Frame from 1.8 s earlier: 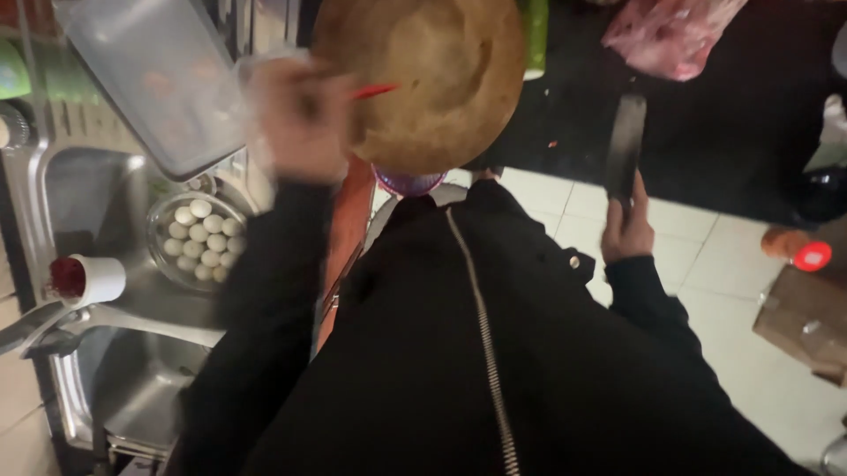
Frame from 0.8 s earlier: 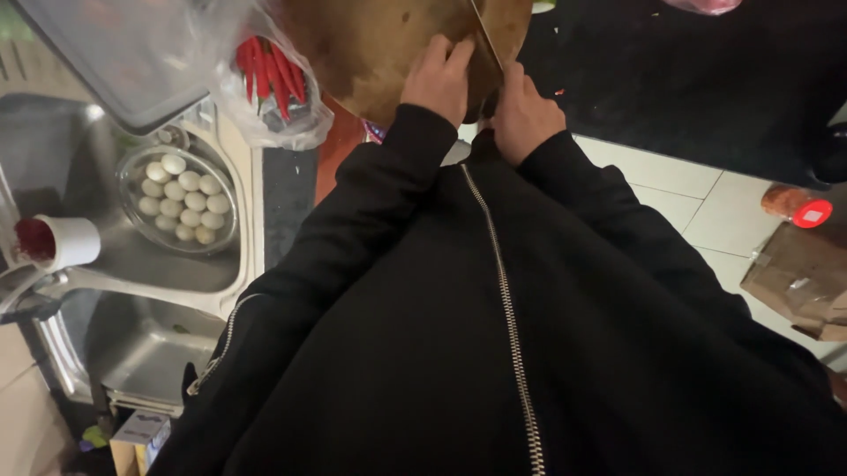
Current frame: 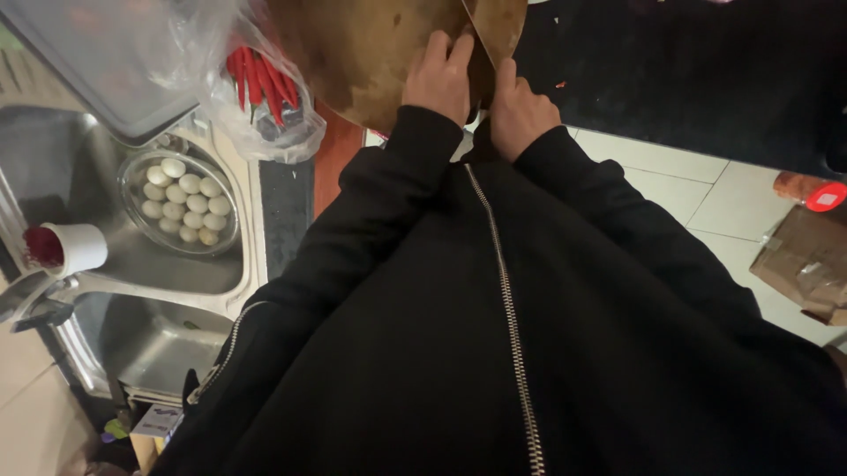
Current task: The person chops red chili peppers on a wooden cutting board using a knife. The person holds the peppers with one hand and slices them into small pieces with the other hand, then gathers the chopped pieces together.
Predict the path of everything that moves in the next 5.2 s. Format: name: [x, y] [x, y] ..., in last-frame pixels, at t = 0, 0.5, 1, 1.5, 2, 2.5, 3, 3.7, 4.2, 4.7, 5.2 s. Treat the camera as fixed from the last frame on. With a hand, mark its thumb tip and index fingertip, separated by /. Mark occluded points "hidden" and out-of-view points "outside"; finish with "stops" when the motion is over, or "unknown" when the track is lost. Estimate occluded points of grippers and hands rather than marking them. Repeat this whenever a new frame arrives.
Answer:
kitchen knife: [483, 40] [478, 36] [479, 47] [474, 39] [475, 43] [475, 41] [473, 34] [465, 31] [472, 32] [467, 40] [469, 33]
left hand: [444, 70]/[469, 33] [450, 67]/[465, 36] [450, 67]/[466, 40] [455, 71]/[463, 43] stops
right hand: [507, 104]/[506, 82] [505, 96]/[502, 83] [502, 105]/[502, 90] [498, 95]/[499, 78] [498, 95]/[498, 75] [503, 105]/[500, 88] [491, 87]/[493, 71] [487, 87]/[487, 68] [494, 93]/[492, 80] [500, 106]/[495, 90] [497, 99]/[493, 85]

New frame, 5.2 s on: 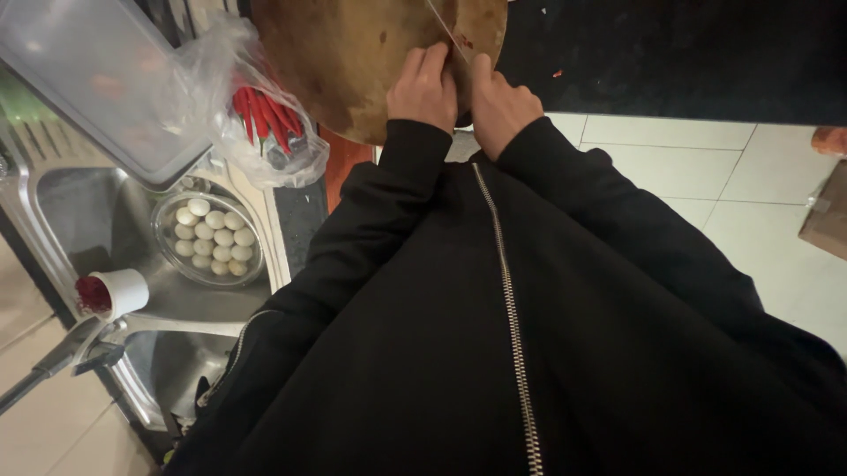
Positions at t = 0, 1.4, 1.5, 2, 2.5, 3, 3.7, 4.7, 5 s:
left hand: [443, 70]/[445, 53] [442, 67]/[443, 48] [442, 69]/[443, 48] [440, 75]/[443, 60] [438, 75]/[442, 63] [448, 87]/[445, 60] [441, 82]/[440, 62] stops
right hand: [489, 96]/[483, 83] [492, 105]/[489, 89] [489, 101]/[487, 86] [494, 110]/[487, 94] [488, 110]/[482, 91] [474, 85]/[475, 73] [492, 104]/[485, 82] [491, 109]/[485, 91] [470, 85]/[472, 71]

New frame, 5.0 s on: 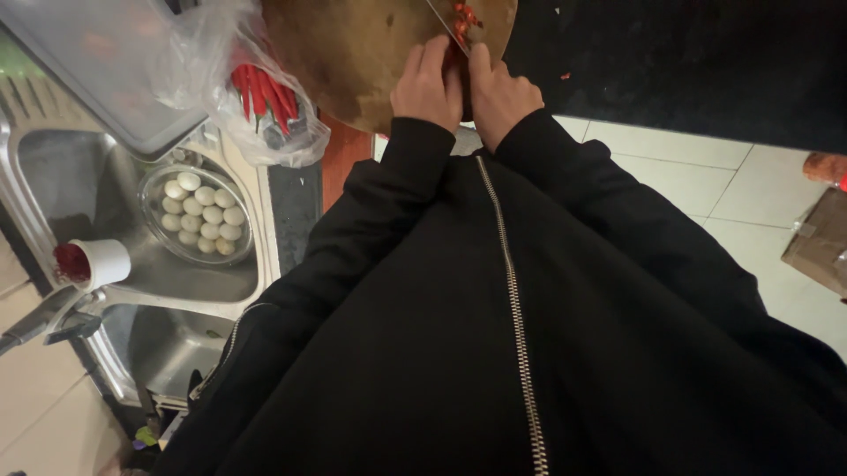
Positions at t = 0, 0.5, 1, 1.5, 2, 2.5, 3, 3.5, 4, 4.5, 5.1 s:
kitchen knife: [453, 29] [460, 36] [457, 32] [465, 40] [460, 39] [459, 28] [460, 45] stops
right hand: [479, 76]/[482, 62] [497, 99]/[492, 81] [479, 79]/[481, 68] [497, 101]/[492, 81] [487, 92]/[483, 72] [481, 79]/[483, 71] [497, 113]/[490, 89] [489, 98]/[484, 79] stops

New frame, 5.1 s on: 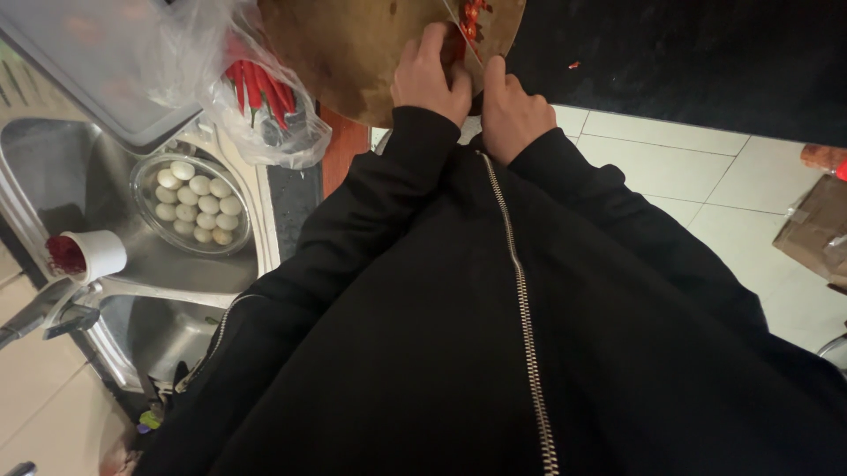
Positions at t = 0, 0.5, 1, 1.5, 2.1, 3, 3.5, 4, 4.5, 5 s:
kitchen knife: [470, 40] [463, 21] [464, 24] [464, 42] [460, 20] [457, 26] [458, 17] [464, 40] [455, 29] [458, 40]
left hand: [453, 68]/[450, 36] [457, 63]/[452, 39] [451, 65]/[450, 36] [448, 60]/[441, 45] [449, 59]/[449, 32] [446, 55]/[444, 34] [454, 56]/[450, 36] [448, 56]/[440, 41] stops
right hand: [498, 99]/[496, 80] [478, 72]/[489, 58] [486, 79]/[488, 64] [495, 99]/[491, 81] [479, 72]/[483, 61] [467, 73]/[475, 56] [468, 67]/[478, 59] [497, 101]/[490, 77] [471, 76]/[477, 56] [497, 104]/[489, 87]

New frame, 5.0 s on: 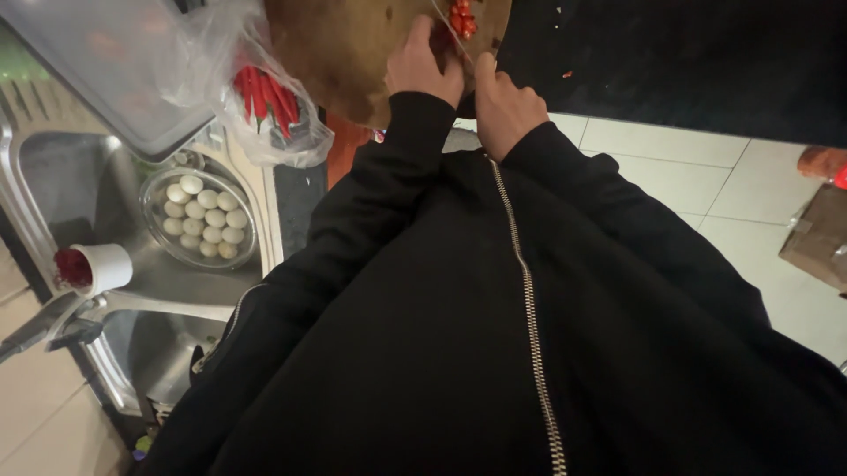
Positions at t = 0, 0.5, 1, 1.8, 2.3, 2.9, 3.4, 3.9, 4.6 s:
kitchen knife: [457, 38] [449, 18] [462, 14] [475, 24] [442, 46] [465, 28] [464, 28] [457, 27] [452, 9]
red chili pepper: [447, 48] [448, 42] [443, 40] [446, 57] [391, 36] [447, 34] [451, 36] [449, 37] [448, 28]
left hand: [448, 47]/[442, 40] [450, 46]/[445, 35] [442, 52]/[436, 42] [451, 65]/[451, 47] [387, 51]/[381, 35] [442, 48]/[442, 31] [450, 39]/[446, 47] [449, 40]/[445, 43] [451, 31]/[452, 28]
right hand: [495, 98]/[487, 82] [472, 70]/[475, 53] [486, 69]/[482, 55] [478, 61]/[488, 49] [471, 91]/[486, 82] [485, 63]/[493, 58] [490, 80]/[488, 59] [490, 83]/[486, 65] [474, 55]/[476, 43]

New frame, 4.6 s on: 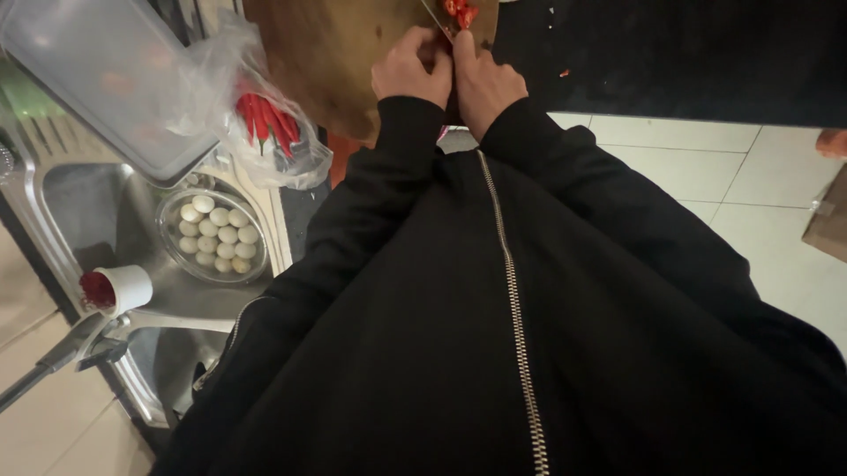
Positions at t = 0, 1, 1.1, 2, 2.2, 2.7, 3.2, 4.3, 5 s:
kitchen knife: [441, 22] [437, 29] [433, 28] [443, 32] [444, 30] [445, 33] [446, 37] [441, 38] [439, 50]
left hand: [441, 46]/[442, 42] [438, 52]/[435, 53] [438, 53]/[435, 54] [432, 56]/[427, 51] [434, 59]/[428, 59] [429, 52]/[424, 59] [436, 52]/[422, 65] [437, 56]/[435, 64] [435, 57]/[433, 62]
right hand: [465, 65]/[467, 54] [468, 76]/[464, 52] [467, 73]/[464, 52] [467, 78]/[467, 66] [470, 79]/[467, 64] [467, 80]/[468, 68] [469, 86]/[467, 71] [466, 83]/[466, 71] [474, 98]/[470, 87]

